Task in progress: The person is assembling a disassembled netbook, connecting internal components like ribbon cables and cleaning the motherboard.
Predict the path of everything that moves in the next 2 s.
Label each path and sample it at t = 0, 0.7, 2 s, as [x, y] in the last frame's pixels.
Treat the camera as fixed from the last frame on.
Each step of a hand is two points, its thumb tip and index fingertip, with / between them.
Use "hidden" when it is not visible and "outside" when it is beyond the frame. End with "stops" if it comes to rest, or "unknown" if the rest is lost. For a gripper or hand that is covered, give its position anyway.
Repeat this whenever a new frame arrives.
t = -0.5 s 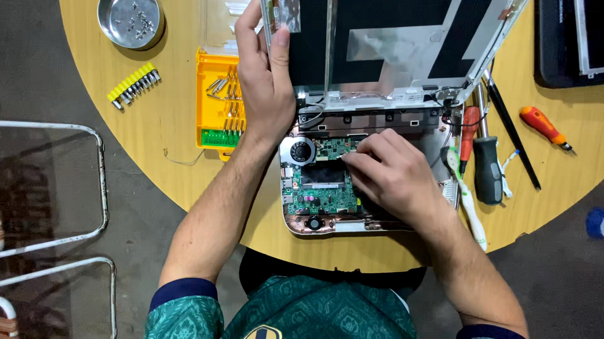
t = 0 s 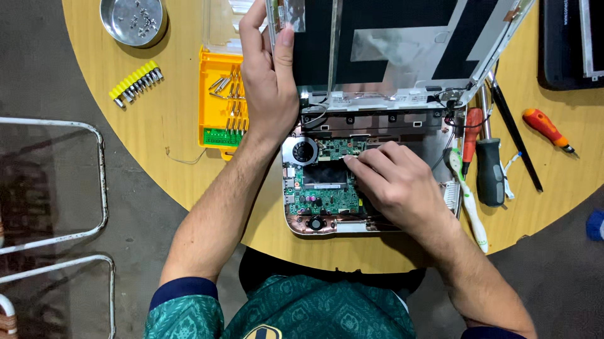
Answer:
left hand: [288, 34]/[272, 2] [284, 33]/[268, 0] [337, 219]/[338, 208]
right hand: [355, 164]/[349, 157] [371, 164]/[357, 174] [339, 173]/[335, 166]

